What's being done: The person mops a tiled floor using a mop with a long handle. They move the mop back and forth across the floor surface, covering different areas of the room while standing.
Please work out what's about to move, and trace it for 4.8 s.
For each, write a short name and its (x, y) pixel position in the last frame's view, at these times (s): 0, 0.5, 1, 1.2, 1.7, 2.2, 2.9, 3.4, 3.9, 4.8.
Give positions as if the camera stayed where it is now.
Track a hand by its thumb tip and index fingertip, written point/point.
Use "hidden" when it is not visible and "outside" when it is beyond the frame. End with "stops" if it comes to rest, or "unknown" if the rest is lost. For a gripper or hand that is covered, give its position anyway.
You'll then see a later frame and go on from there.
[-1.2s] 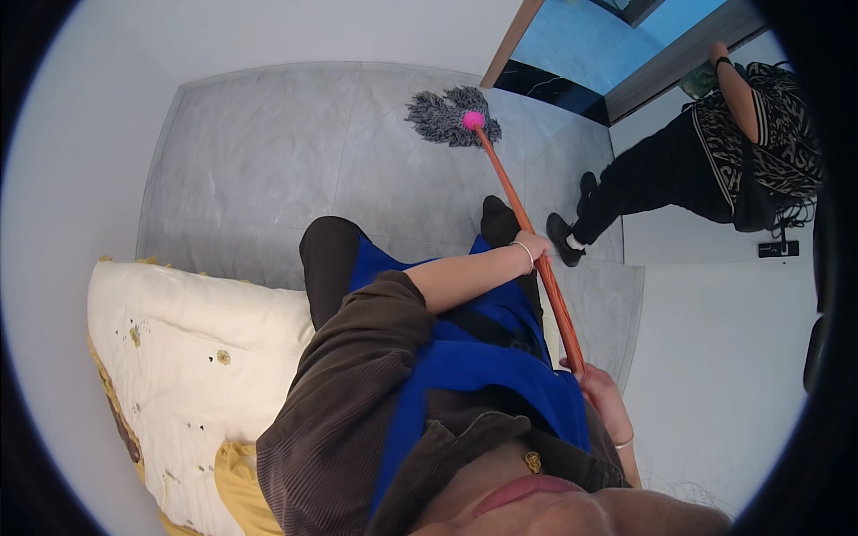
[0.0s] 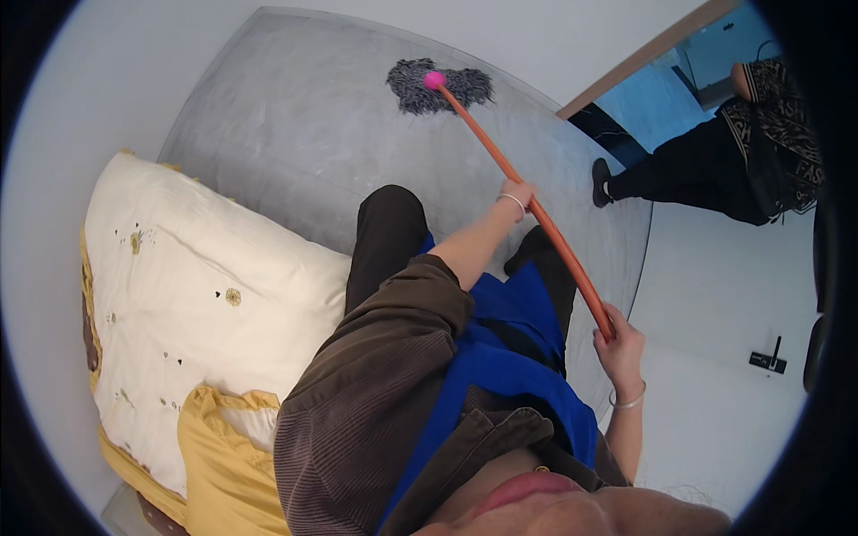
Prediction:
mop with orange handle and gray head: (505, 166) (360, 124) (321, 167) (338, 174) (455, 187) (564, 235) (564, 240) (527, 182) (464, 120) (540, 169)
left hand: (534, 189)/(530, 189) (404, 136)/(400, 139) (364, 172)/(361, 177) (392, 179)/(388, 184) (508, 194)/(503, 204) (624, 300)/(625, 279) (607, 316)/(612, 306) (556, 239)/(562, 229) (498, 184)/(503, 171) (563, 229)/(559, 228)
right hand: (600, 331)/(606, 305) (485, 227)/(472, 202) (459, 245)/(440, 226) (499, 258)/(482, 236) (619, 298)/(616, 271) (699, 409)/(713, 380) (681, 418)/(700, 390) (629, 333)/(642, 316) (522, 230)/(523, 225) (597, 275)/(584, 275)

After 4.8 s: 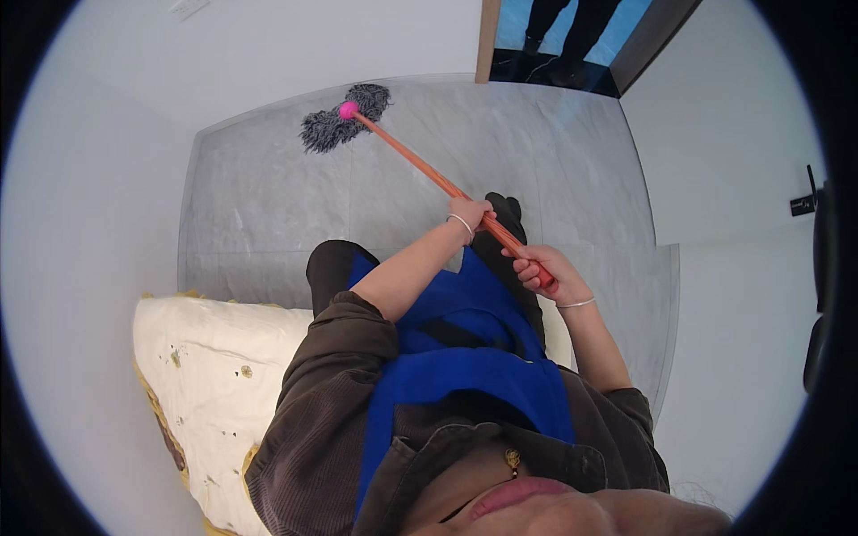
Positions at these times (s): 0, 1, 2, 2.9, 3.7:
mop with orange handle and gray head: (426, 167) (541, 215) (455, 204) (326, 211) (443, 253)
left hand: (490, 205)/(485, 207) (580, 279)/(574, 272) (502, 232)/(497, 232) (379, 227)/(374, 217) (568, 310)/(577, 300)
right hand: (521, 250)/(509, 254) (580, 371)/(567, 362) (521, 386)/(521, 380) (417, 290)/(423, 290) (679, 382)/(680, 344)

